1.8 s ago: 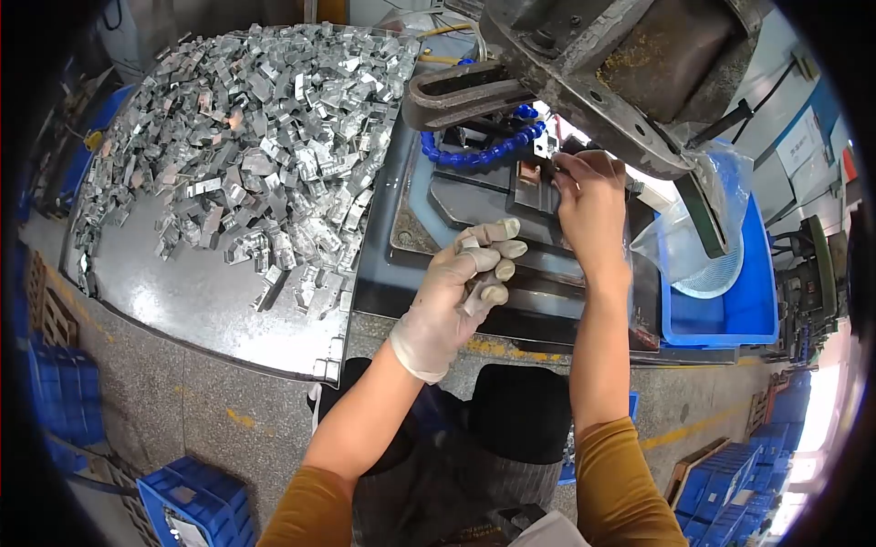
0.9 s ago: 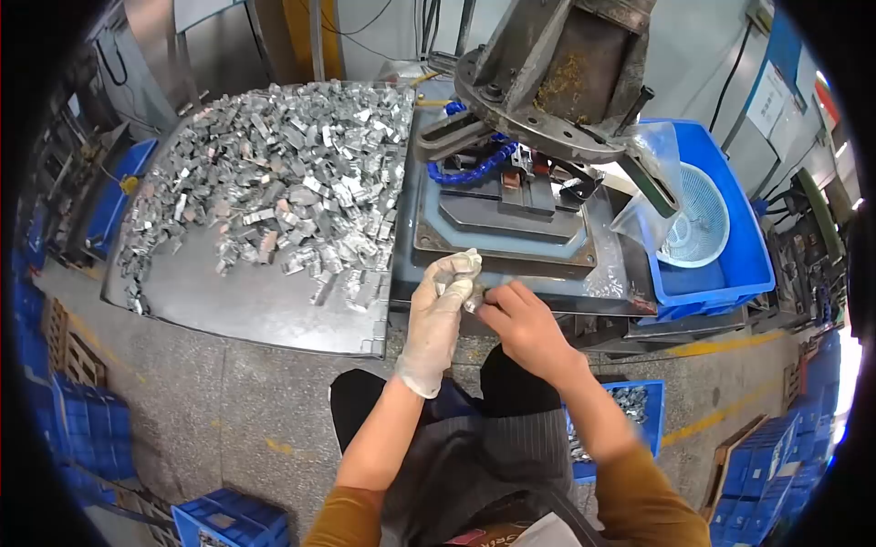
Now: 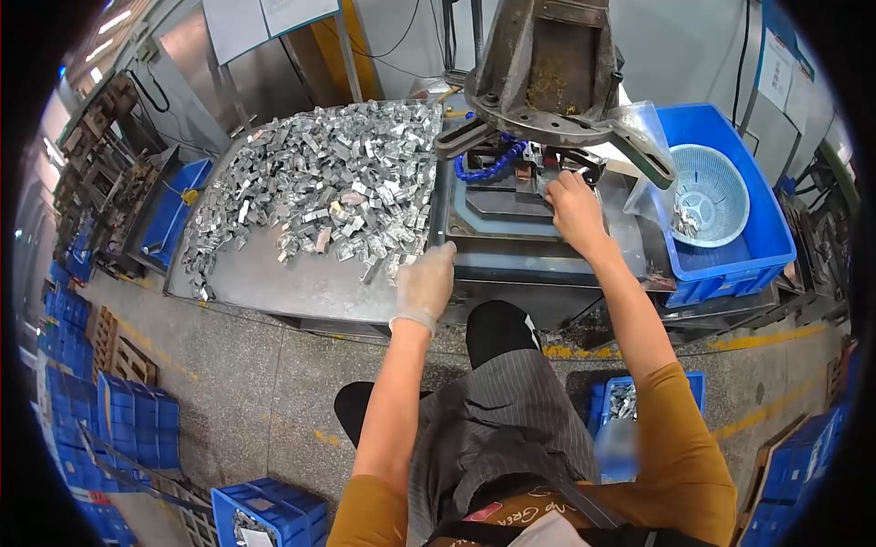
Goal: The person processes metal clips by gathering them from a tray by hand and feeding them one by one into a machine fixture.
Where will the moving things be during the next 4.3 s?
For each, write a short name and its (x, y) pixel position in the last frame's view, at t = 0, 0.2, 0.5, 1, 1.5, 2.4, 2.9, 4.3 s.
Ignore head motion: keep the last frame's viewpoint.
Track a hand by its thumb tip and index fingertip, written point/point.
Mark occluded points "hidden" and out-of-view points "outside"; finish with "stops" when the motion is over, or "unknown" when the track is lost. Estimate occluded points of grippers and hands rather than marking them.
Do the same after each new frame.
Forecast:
small metal clip: (546, 186) (544, 183) (540, 176) (536, 164) hidden hidden hidden hidden
small metal clip: hidden hidden hidden hidden hidden (500, 279) (536, 216) (537, 171)
left hand: (445, 261)/(447, 253) (445, 263)/(449, 255) (447, 263)/(453, 250) (453, 262)/(452, 247) (457, 262)/(456, 236) (484, 242)/(511, 249) (413, 264)/(394, 228) (405, 265)/(398, 256)
right hand: (552, 198)/(552, 195) (553, 200)/(549, 196) (552, 194)/(546, 190) (549, 179)/(542, 171) (546, 166)/(545, 160) (518, 269)/(500, 261) (549, 233)/(550, 226) (551, 187)/(542, 180)

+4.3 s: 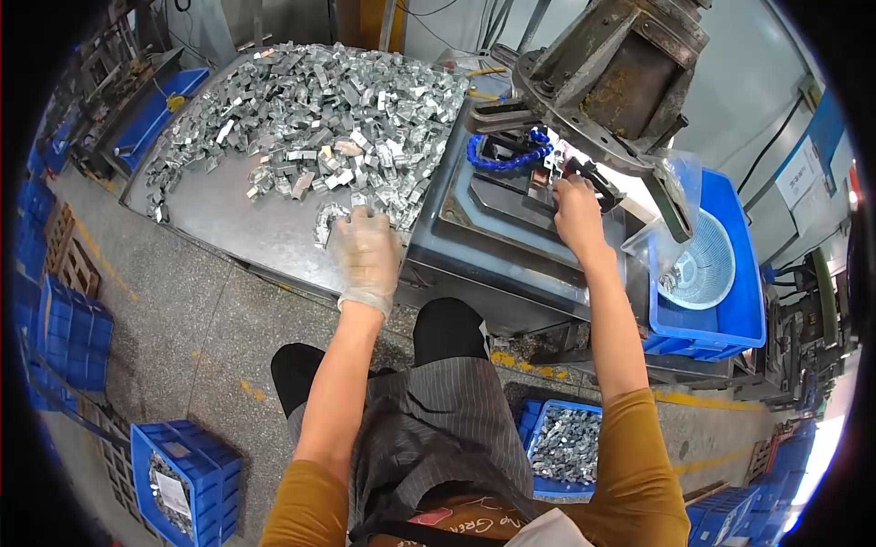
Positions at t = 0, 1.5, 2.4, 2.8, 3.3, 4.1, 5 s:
small metal clip: hidden (474, 266) (552, 209) (559, 195) (553, 182) hidden hidden
left hand: (387, 237)/(382, 226) (464, 270)/(466, 236) (363, 236)/(337, 195) (391, 259)/(381, 208) (383, 244)/(371, 202) (371, 234)/(362, 209) (385, 219)/(443, 201)
right hand: (563, 202)/(557, 192) (486, 270)/(477, 262) (556, 233)/(558, 223) (559, 214)/(560, 208) (563, 203)/(559, 197) (553, 207)/(552, 199) (485, 273)/(480, 258)

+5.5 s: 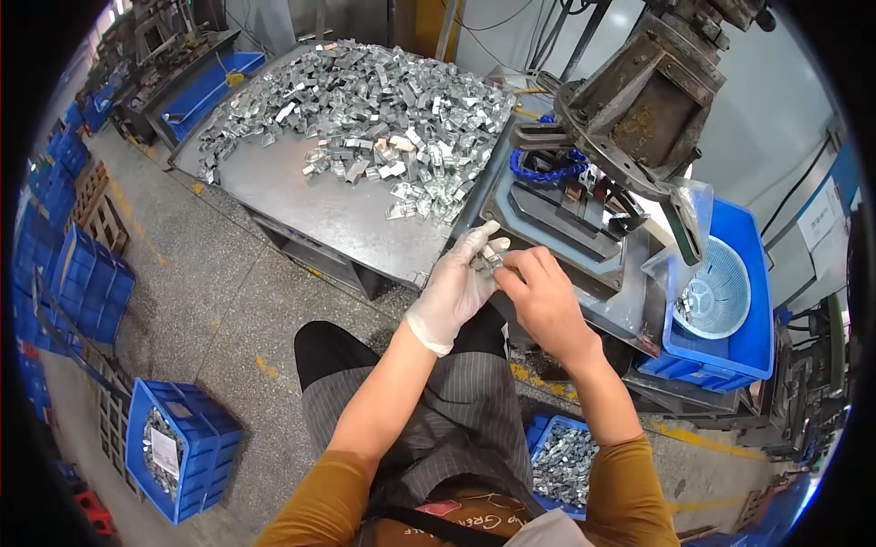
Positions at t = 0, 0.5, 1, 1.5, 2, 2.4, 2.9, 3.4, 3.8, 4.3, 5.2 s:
small metal clip: (490, 257) (573, 218) (585, 205) (588, 188) hidden hidden hidden hidden hidden hidden hidden
small metal clip: hidden hidden hidden hidden hidden (483, 267) (493, 260) (572, 237) (590, 209) (587, 208) hidden
left hand: (471, 233)/(495, 227) (434, 206)/(447, 205) (437, 207)/(449, 203) (437, 206)/(450, 204) (439, 207)/(452, 203) (473, 222)/(499, 220) (469, 223)/(503, 224) (428, 214)/(434, 193) (428, 233)/(426, 194) (428, 234)/(426, 192) (417, 225)/(401, 211)
right hand: (509, 292)/(503, 274) (580, 246)/(580, 238) (587, 222)/(587, 216) (592, 198)/(590, 191) (568, 233)/(568, 223) (516, 280)/(515, 265) (501, 296)/(500, 283) (575, 257)/(577, 250) (589, 224)/(592, 221) (587, 225)/(586, 221) (578, 209)/(580, 199)

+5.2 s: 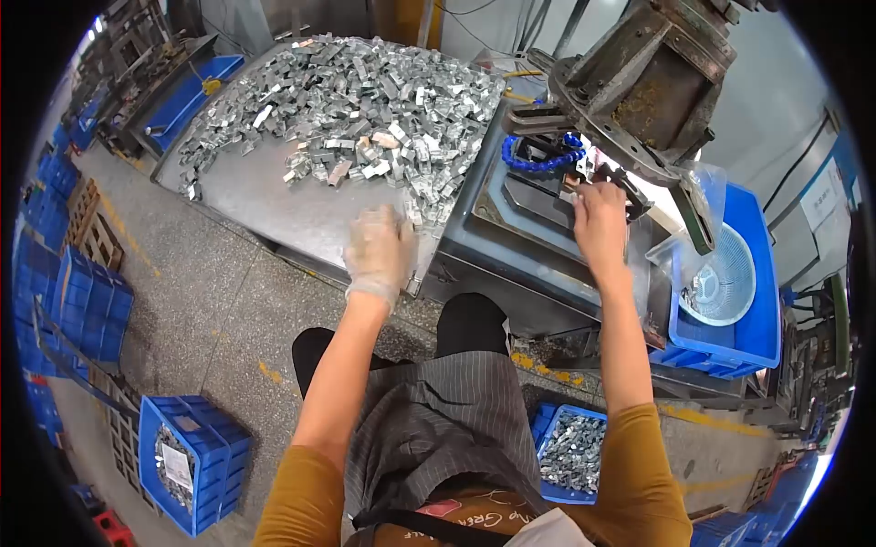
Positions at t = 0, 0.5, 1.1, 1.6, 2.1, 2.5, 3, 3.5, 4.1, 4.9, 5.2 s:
small metal clip: hidden (400, 246) (403, 241) (564, 198) (583, 197) (584, 199) (584, 180) hidden hidden hidden hidden
small metal clip: hidden (390, 261) (390, 261) (390, 261) (390, 261) (390, 261) (390, 261) (390, 261) (389, 263) (592, 204) (587, 201)
left hand: (406, 226)/(388, 213) (266, 196)/(233, 186) (266, 204)/(247, 202) (269, 203)/(252, 203) (277, 207)/(255, 200) (279, 206)/(256, 199) (274, 203)/(254, 201) (273, 203)/(253, 199) (272, 202)/(251, 205) (271, 202)/(253, 199) (273, 202)/(257, 200)
right hand: (578, 200)/(579, 189) (442, 270)/(440, 262) (419, 265)/(412, 257) (574, 218)/(573, 212) (590, 215)/(591, 209) (590, 209)/(590, 204) (591, 184)/(589, 179) (450, 260)/(442, 255) (400, 274)/(397, 271) (598, 212)/(598, 208) (593, 213)/(594, 209)

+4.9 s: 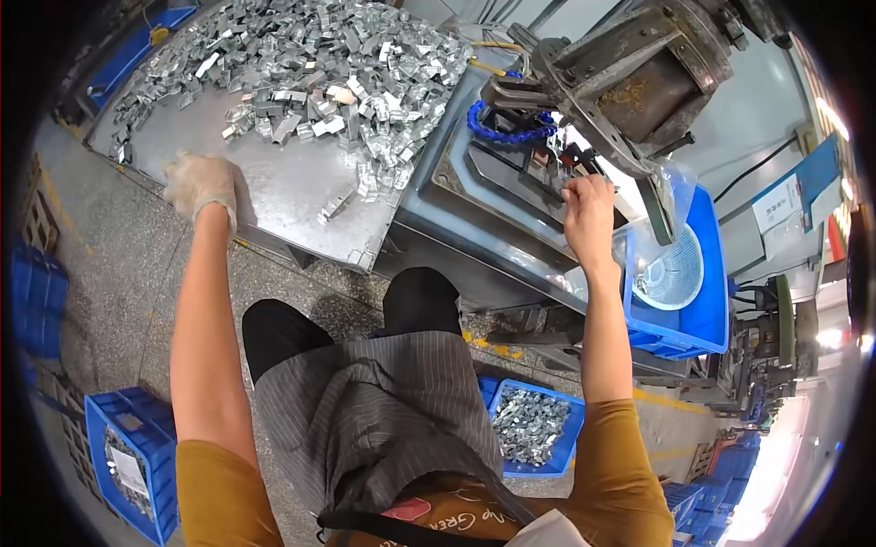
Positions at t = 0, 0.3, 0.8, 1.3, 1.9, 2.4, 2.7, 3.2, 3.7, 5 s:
small metal clip: (561, 183) (556, 179) (556, 176) (556, 159) hidden hidden hidden hidden hidden hidden
small metal clip: (335, 205) (335, 205) (335, 205) (335, 205) (335, 205) (335, 205) (327, 189) (365, 166) (416, 184) (556, 173)
handful of metal clips: hidden hidden hidden hidden hidden hidden hidden hidden (288, 111) (325, 162)
left hand: (206, 162)/(187, 159) (210, 162)/(192, 160) (208, 161)/(189, 160) (207, 161)/(192, 160) (199, 163)/(185, 165) (212, 162)/(192, 161) (208, 159)/(183, 164) (206, 164)/(186, 161) (320, 99)/(309, 74) (354, 180)/(327, 141)
right hand: (568, 192)/(568, 188) (562, 193)/(564, 188) (560, 187)/(561, 182) (560, 166)/(558, 161) (488, 194)/(487, 184) (332, 224)/(351, 211) (323, 202)/(332, 191) (373, 170)/(371, 162) (422, 187)/(411, 177) (558, 192)/(557, 186)

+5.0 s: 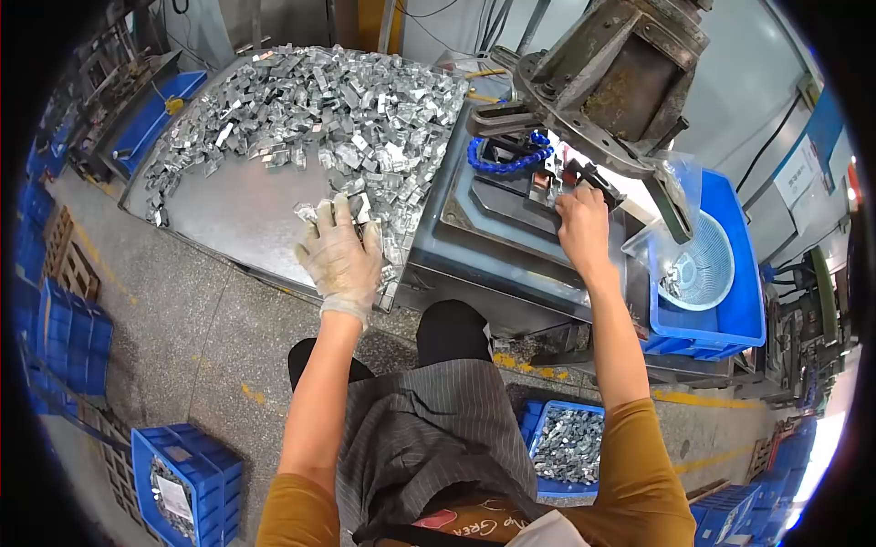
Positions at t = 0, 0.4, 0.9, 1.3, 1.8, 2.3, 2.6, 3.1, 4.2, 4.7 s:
small metal clip: (558, 193) (556, 174) hidden hidden hidden hidden hidden hidden hidden hidden
small metal clip: hidden hidden hidden hidden (390, 240) (543, 203) (559, 198) (555, 194) hidden hidden
left hand: (368, 229)/(338, 197) (368, 227)/(344, 197) (349, 219)/(333, 197) (343, 220)/(335, 203) (363, 224)/(339, 201) (363, 224)/(343, 197) (361, 225)/(342, 199) (361, 225)/(342, 201) stops
right hand: (563, 211)/(560, 206) (564, 188)/(560, 184) (487, 226)/(483, 218) (402, 264)/(400, 259) (401, 259)/(398, 246) (551, 215)/(553, 213) (564, 216)/(566, 213) (559, 206)/(561, 204) (515, 221)/(508, 207) (412, 240)/(397, 232)

